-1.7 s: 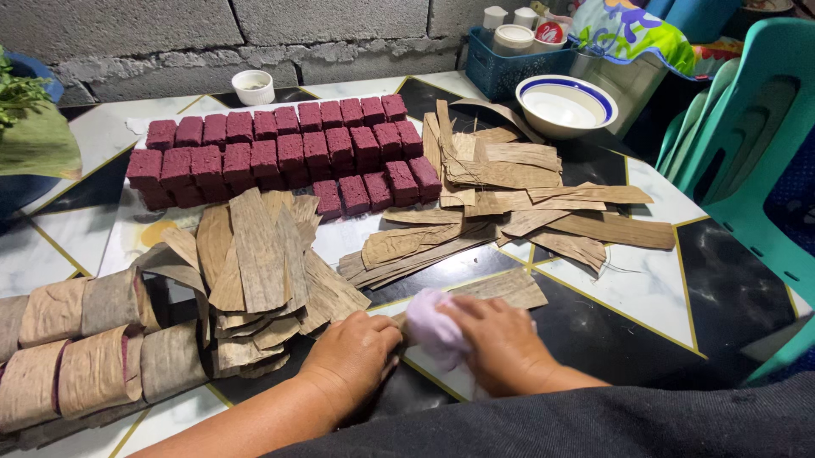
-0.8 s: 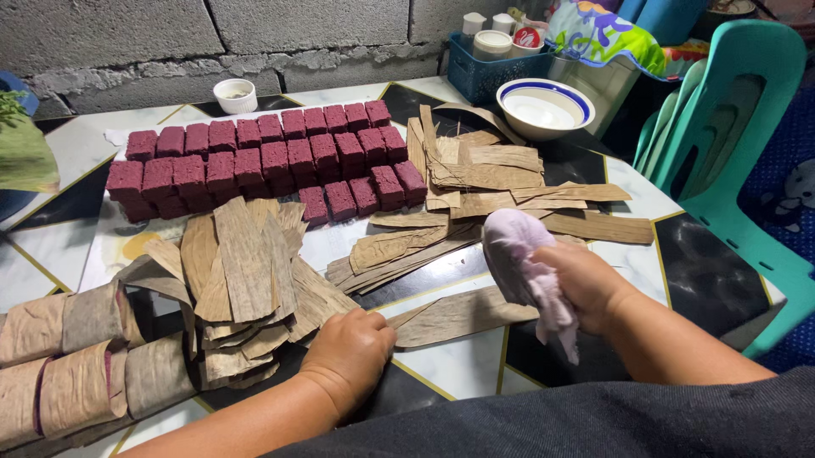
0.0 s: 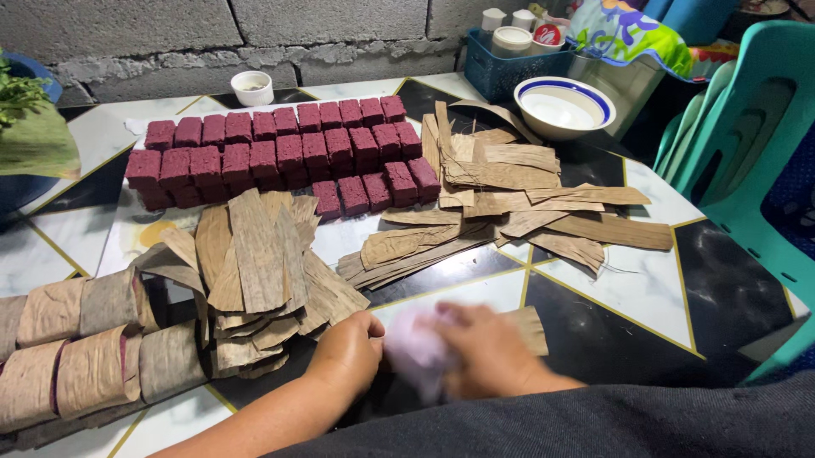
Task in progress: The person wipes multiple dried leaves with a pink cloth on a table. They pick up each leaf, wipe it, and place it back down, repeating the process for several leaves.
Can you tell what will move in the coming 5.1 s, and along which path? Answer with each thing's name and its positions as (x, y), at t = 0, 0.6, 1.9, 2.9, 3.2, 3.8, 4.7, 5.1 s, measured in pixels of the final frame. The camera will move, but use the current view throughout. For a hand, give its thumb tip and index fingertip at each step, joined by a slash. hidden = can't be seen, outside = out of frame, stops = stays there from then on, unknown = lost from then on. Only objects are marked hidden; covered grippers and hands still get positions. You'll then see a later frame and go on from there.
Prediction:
pink cloth: (420, 346) (516, 281) (457, 316) (522, 286) (518, 286) (519, 281) (478, 290) (462, 299)
smooth tan dried leaf strip: (516, 333) (442, 326) (422, 327) (268, 266) stops
dark-mottled dried leaf strip: hidden hidden hidden hidden hidden (490, 189) (424, 295) (395, 213)
left hand: (383, 343)/(378, 335) (375, 338)/(368, 337) (375, 340)/(366, 339) (384, 282)/(377, 241) (455, 266)/(468, 234) (482, 212)/(485, 199) (393, 325)/(387, 319) (366, 265)/(361, 265)
right hand: (442, 361)/(424, 315) (527, 298)/(517, 266) (471, 333)/(457, 291) (525, 307)/(531, 269) (521, 311)/(522, 264) (524, 313)/(523, 263) (482, 314)/(485, 270) (465, 316)/(468, 268)

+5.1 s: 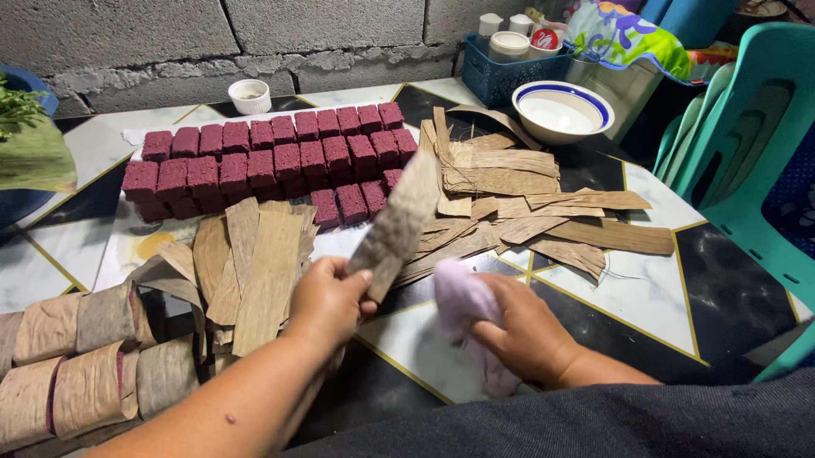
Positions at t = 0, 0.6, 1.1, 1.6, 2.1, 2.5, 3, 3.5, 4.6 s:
pink cloth: (466, 309) (463, 337) (463, 337) (426, 347) (432, 295) (434, 318) (410, 340) (537, 250) (466, 279)
dark-mottled dried leaf strip: (399, 223) (404, 208) (397, 234) (407, 265) (418, 337) (457, 327) (467, 314) (446, 312) (438, 330)
left hand: (370, 275)/(365, 275) (384, 268)/(379, 266) (367, 276)/(367, 275) (375, 296)/(374, 293) (402, 339)/(401, 333) (398, 362)/(391, 357) (392, 365)/(393, 357) (390, 340)/(385, 335) (386, 374)/(395, 376)
right hand: (470, 326)/(472, 277) (457, 285)/(458, 283) (507, 282)/(530, 247) (453, 384)/(432, 324) (458, 329)/(442, 281) (460, 345)/(448, 327) (440, 380)/(417, 356) (543, 273)/(535, 262) (479, 305)/(477, 293)

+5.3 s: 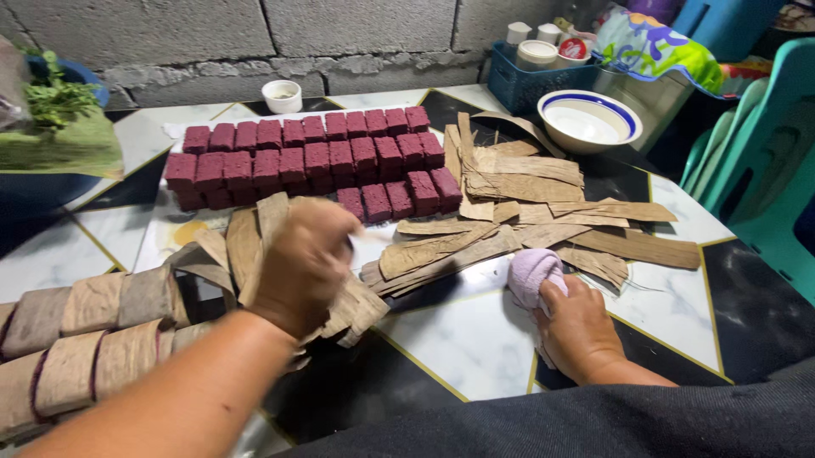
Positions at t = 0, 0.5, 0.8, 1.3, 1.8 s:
dark-mottled dried leaf strip: (287, 223) (282, 242) stops
wrinkled brown dried leaf strip: (430, 248) (430, 248) (430, 248) (437, 243) (449, 220)
left hand: (341, 241)/(350, 230) (295, 304)/(297, 290) (379, 297)/(380, 294) (380, 280)/(379, 274) (390, 226)/(387, 225)

